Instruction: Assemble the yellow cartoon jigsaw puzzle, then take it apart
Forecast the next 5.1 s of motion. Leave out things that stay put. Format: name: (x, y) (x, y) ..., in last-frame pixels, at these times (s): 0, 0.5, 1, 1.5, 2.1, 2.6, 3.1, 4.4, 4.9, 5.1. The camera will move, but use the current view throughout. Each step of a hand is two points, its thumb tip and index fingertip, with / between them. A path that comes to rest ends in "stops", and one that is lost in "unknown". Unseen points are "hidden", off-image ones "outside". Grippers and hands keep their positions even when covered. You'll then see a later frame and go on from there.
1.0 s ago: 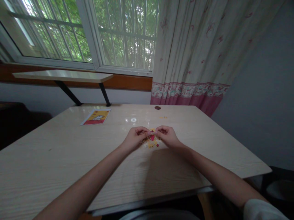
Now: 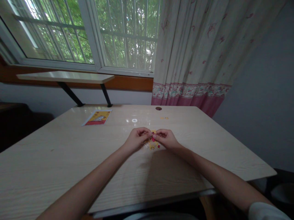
yellow puzzle piece with dark red spot: (154, 133) (157, 130) (166, 118) (171, 119) stops
red puzzle piece: (153, 140) (153, 140) (153, 140) (153, 140) (153, 140) (153, 140) (154, 139) (159, 128) (165, 123) (165, 123)
left hand: (153, 134)/(151, 135) (152, 134)/(150, 135) (148, 133)/(147, 134) (145, 132)/(145, 133) (144, 132)/(144, 133) (143, 132)/(144, 133) (146, 134)/(146, 137) (149, 134)/(149, 136) (144, 135)/(144, 136) (144, 135)/(144, 136)
right hand: (153, 136)/(153, 137) (155, 133)/(156, 133) (166, 121)/(166, 122) (171, 120)/(173, 121) (171, 119)/(171, 118) (162, 129)/(161, 129) (153, 141)/(153, 139) (162, 128)/(160, 128) (168, 123)/(167, 123) (167, 123)/(167, 123)

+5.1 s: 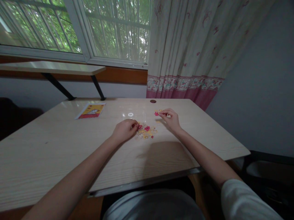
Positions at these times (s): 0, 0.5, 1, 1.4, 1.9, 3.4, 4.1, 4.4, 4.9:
red puzzle piece: (147, 128) (147, 128) (147, 128) (147, 128) (146, 129) (145, 126) (149, 118) (152, 117) (156, 110)
left hand: (138, 126)/(138, 127) (138, 126)/(137, 128) (138, 126)/(137, 128) (138, 126)/(136, 128) (141, 128)/(140, 129) (145, 127)/(143, 125) (143, 126)/(142, 124) (142, 126)/(141, 126) (142, 129)/(142, 129)
right hand: (159, 114)/(159, 114) (160, 110)/(160, 110) (156, 108)/(158, 108) (157, 108)/(157, 108) (148, 128)/(147, 126) (147, 124)/(147, 122) (152, 119)/(151, 119) (155, 117)/(154, 118) (159, 110)/(158, 110)

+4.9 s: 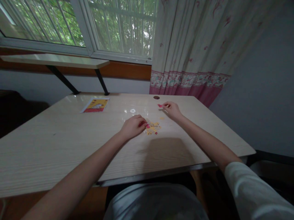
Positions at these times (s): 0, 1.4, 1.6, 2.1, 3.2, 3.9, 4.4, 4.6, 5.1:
red puzzle piece: (148, 127) (148, 127) (148, 127) (151, 125) (152, 124) (162, 113) (164, 110) (165, 105) (167, 105)
left hand: (146, 124)/(146, 125) (148, 127)/(148, 125) (148, 126)/(148, 125) (151, 123)/(150, 124) (151, 124)/(151, 117) (147, 121)/(148, 122) stops
right hand: (163, 106)/(162, 106) (157, 122)/(156, 123) (156, 124)/(154, 124) (153, 126)/(152, 125) (153, 127)/(152, 123) (163, 117)/(162, 112) (164, 112)/(164, 108) (166, 106)/(166, 105) (166, 106)/(167, 105)

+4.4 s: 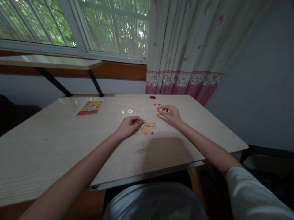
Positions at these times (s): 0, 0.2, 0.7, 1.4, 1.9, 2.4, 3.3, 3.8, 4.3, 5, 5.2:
red puzzle piece: (159, 109) (161, 105) stops
yellow puzzle piece: hidden hidden hidden hidden hidden (149, 126) (147, 126) (147, 125) (146, 123) (152, 116) (154, 114)
left hand: (142, 122)/(143, 123) (142, 122)/(143, 122) (142, 122)/(143, 123) (142, 122)/(143, 123) (142, 123)/(143, 123) (142, 124)/(144, 124) (147, 126)/(149, 124) (146, 126)/(148, 123) (145, 124)/(145, 121) stops
right hand: (159, 112)/(159, 108) (161, 105)/(161, 104) (162, 105)/(163, 105) (163, 104)/(164, 105) (152, 125)/(152, 124) (151, 128)/(150, 127) (148, 127)/(146, 127) (147, 129)/(146, 123) (149, 124)/(149, 123) (155, 117)/(155, 117) (157, 115)/(157, 115)

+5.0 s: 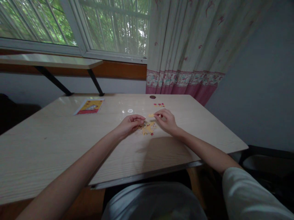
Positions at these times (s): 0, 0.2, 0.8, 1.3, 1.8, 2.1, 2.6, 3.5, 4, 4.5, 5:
yellow puzzle piece: (151, 116) (153, 114) (161, 105) (167, 105) stops
yellow puzzle piece: hidden hidden hidden hidden hidden hidden (148, 124) (145, 122) (144, 120) stops
left hand: (145, 122)/(145, 120) (144, 122)/(144, 120) (143, 121)/(143, 120) (143, 121)/(143, 120) (143, 121)/(143, 121) (142, 121)/(143, 121) (142, 125)/(145, 125) (146, 126)/(146, 127) (145, 123)/(144, 126) stops
right hand: (155, 117)/(154, 116) (157, 115)/(157, 115) (164, 106)/(163, 106) (169, 106)/(170, 106) (169, 105)/(168, 105) (156, 116)/(155, 115) (152, 125)/(150, 124) (145, 123)/(147, 122) (147, 123)/(145, 119) stops

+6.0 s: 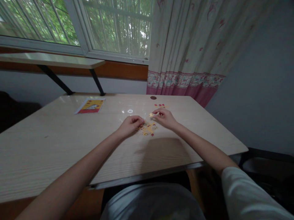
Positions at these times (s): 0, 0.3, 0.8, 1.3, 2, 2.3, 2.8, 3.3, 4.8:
yellow puzzle piece: (152, 115) (167, 104) (171, 106) stops
left hand: (145, 121)/(144, 124) (142, 121)/(142, 123) (142, 121)/(142, 123) (142, 121)/(142, 123) (141, 126)/(141, 127) (144, 131)/(145, 129) (147, 127)/(146, 130) (147, 127)/(146, 129) (146, 125)/(145, 126)
right hand: (153, 117)/(153, 114) (167, 105)/(168, 103) (172, 107)/(172, 106) (173, 108)/(172, 107) (151, 128)/(149, 125) (147, 133)/(147, 130) (148, 126)/(148, 126) (148, 127)/(148, 127) (151, 124)/(151, 123)

